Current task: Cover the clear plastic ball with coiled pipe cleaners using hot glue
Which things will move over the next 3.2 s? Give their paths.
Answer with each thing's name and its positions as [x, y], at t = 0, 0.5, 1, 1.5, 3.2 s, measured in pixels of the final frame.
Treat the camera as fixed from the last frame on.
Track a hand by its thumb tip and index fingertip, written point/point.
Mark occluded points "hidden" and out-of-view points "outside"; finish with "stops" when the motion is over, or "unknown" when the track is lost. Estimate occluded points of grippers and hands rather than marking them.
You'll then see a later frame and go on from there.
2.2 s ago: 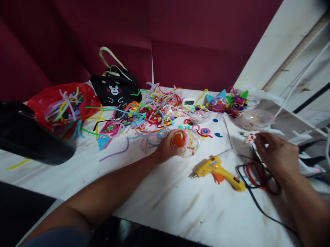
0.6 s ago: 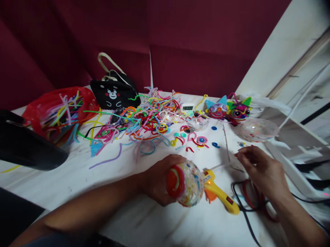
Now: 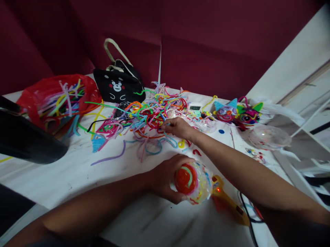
clear plastic ball with orange coil: [192, 181] [189, 169] [188, 165] [194, 164] [194, 164]
light blue pipe cleaner: [155, 145] [212, 73] [234, 97] [280, 115] [253, 136]
left hand: [186, 202]/[197, 162] [185, 185]/[189, 153] [187, 176]/[188, 152] [185, 142]/[184, 132] [211, 154]/[206, 161]
right hand: [163, 128]/[163, 128] [239, 38]/[232, 42] [262, 77]/[260, 76] outside/[325, 92] [329, 102]/[329, 111]

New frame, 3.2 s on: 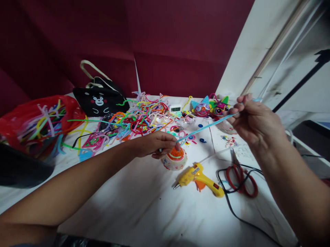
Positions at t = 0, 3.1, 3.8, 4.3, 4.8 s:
clear plastic ball with orange coil: [175, 158] [176, 156] [166, 146] [155, 146] [158, 139]
light blue pipe cleaner: [211, 125] [258, 165] [214, 147] [178, 154] [179, 151]
left hand: [178, 144]/[177, 151] [178, 169]/[178, 150] [167, 160]/[162, 132] [153, 166]/[145, 132] [150, 153]/[143, 124]
right hand: [245, 92]/[243, 99] [253, 178]/[249, 176] [200, 189]/[191, 193] [174, 139]/[169, 140] [168, 142]/[169, 141]

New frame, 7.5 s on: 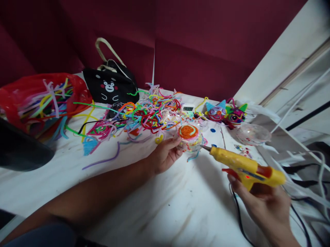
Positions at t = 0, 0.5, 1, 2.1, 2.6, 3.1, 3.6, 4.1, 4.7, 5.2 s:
clear plastic ball with orange coil: [190, 138] [193, 143] [194, 144] [194, 143] [195, 143] [194, 143] [194, 144] [194, 143] [194, 144] [196, 146]
yellow hot glue gun: [245, 168] [236, 175] [228, 182] [230, 182] [230, 183] [231, 182] [222, 184] [228, 183] [230, 182] [245, 182]
left hand: [182, 138]/[181, 139] [183, 143]/[184, 144] [184, 144]/[185, 145] [182, 143]/[184, 144] [183, 142]/[183, 143] [182, 143]/[183, 143] [182, 144]/[185, 147] [182, 143]/[184, 144] [182, 145]/[185, 145] [186, 145]/[187, 142]

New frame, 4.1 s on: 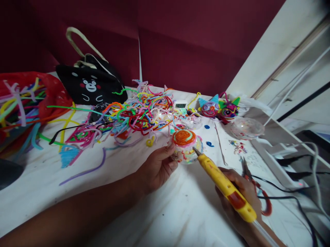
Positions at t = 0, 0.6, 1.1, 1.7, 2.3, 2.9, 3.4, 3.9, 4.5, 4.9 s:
clear plastic ball with orange coil: [186, 145] [187, 146] [189, 148] [193, 154] [199, 162] [194, 167] [187, 160] [186, 161] [184, 157] [183, 157]
yellow hot glue gun: [225, 186] [227, 185] [243, 185] [239, 163] [241, 159] [238, 162] [238, 170] [238, 173] stops
left hand: [174, 145]/[175, 147] [174, 147]/[177, 148] [178, 148]/[179, 144] [183, 156]/[183, 139] [189, 170]/[188, 148] [196, 191]/[193, 147] [187, 186]/[186, 142] [187, 186]/[185, 143] [188, 179]/[183, 139] [189, 180]/[182, 137]
right hand: [214, 185]/[212, 181] [216, 184]/[215, 179] [225, 184]/[232, 175] [219, 177]/[226, 199] [222, 172]/[220, 173] [218, 176]/[216, 177] [222, 181]/[219, 174] [222, 186]/[219, 173] [222, 184]/[221, 174] [222, 180]/[222, 171]

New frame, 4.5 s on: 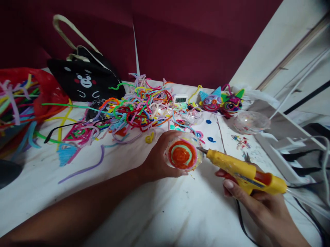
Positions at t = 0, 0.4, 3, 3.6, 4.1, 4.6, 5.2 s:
yellow hot glue gun: [243, 173] [244, 171] hidden hidden [247, 184] [245, 194] [244, 193]
left hand: [188, 177]/[182, 135] [189, 177]/[181, 134] [187, 175]/[184, 140] [186, 179]/[185, 142] [185, 180]/[184, 142] stops

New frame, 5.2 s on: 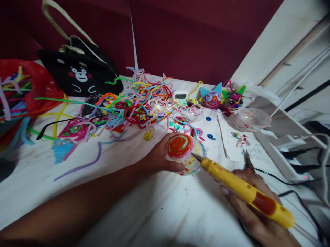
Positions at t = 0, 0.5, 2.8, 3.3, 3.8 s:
yellow hot glue gun: [244, 191] [243, 191] [236, 193] [237, 194] [241, 191]
left hand: [185, 172]/[182, 137] [185, 170]/[182, 138] [189, 166]/[178, 138] [190, 171]/[184, 138] [190, 170]/[183, 140]

